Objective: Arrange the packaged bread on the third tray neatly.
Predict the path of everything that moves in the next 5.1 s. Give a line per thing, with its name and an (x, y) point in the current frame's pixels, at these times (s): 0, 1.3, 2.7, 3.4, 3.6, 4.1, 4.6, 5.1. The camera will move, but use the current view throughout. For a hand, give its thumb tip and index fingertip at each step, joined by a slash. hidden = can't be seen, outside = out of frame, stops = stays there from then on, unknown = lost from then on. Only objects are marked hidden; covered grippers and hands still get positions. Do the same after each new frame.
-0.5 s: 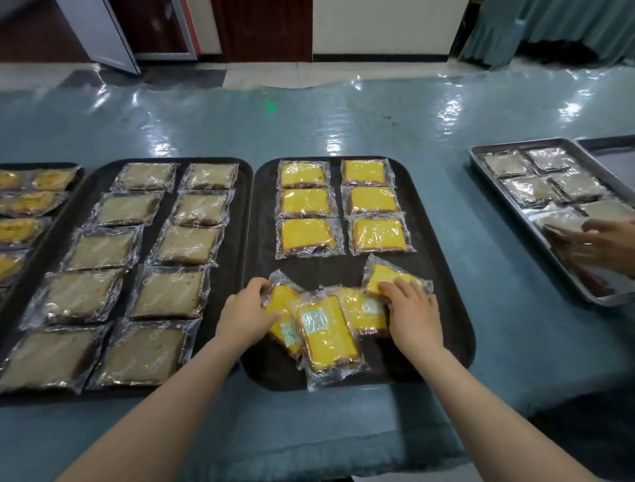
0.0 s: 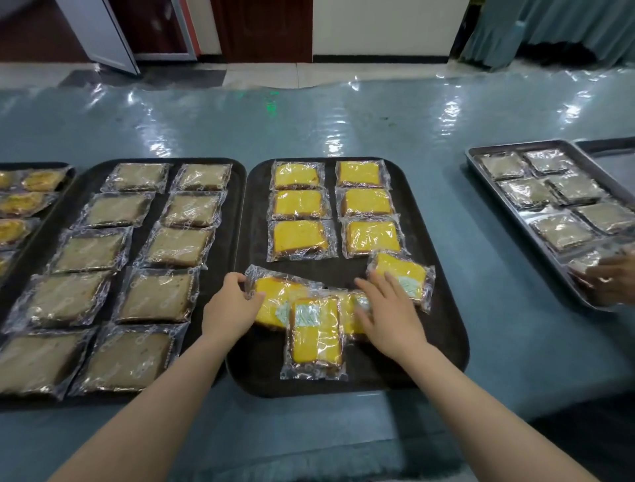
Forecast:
yellow bread in clear wrapper: (277, 299) (333, 270) (324, 287) (319, 286) (318, 282) (301, 283) (308, 281) (308, 283)
yellow bread in clear wrapper: (316, 333) (414, 291) (389, 339) (397, 339) stops
yellow bread in clear wrapper: (349, 313) (349, 313) (305, 332) (296, 346) (305, 346) stops
yellow bread in clear wrapper: (401, 277) (401, 277) (401, 277) (401, 277) (401, 277) (401, 277) (396, 266) (379, 258)
left hand: (262, 288)/(244, 279) (339, 280)/(336, 281) (313, 301)/(319, 310) (295, 327)/(299, 317) (273, 316)/(276, 298) (273, 308)/(272, 285) (305, 298)/(305, 274) (318, 319)/(307, 279)
right hand: (352, 303)/(358, 271) (438, 295)/(439, 278) (407, 355)/(383, 334) (353, 311)/(346, 290) (320, 308)/(318, 289) (324, 298)/(318, 275) (373, 273)/(369, 269) (391, 271)/(375, 233)

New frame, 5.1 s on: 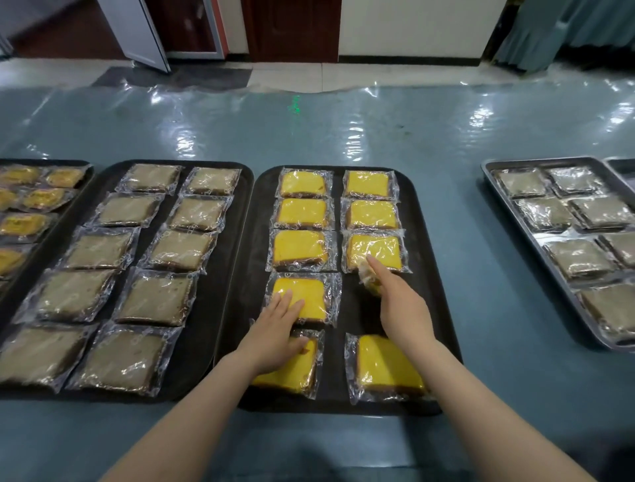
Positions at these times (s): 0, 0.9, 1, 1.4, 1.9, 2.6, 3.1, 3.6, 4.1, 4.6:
yellow bread in clear wrapper: (375, 277) (388, 295) (383, 302) stops
left hand: (308, 335)/(301, 293) (308, 336)/(300, 295) (307, 336)/(300, 295) (311, 348)/(303, 309) (327, 347)/(316, 307) (323, 334)/(312, 295) (322, 308)/(321, 278) (326, 275)/(315, 240) (329, 264)/(320, 234) (325, 233)/(309, 207)
right hand: (386, 292)/(372, 252) (356, 310)/(363, 280) (346, 322)/(356, 283) (364, 352)/(380, 311) (356, 356)/(381, 309) (354, 327)/(369, 290) (354, 302)/(367, 274) (355, 266)/(365, 240) (350, 254)/(353, 230) (351, 234)/(358, 210)

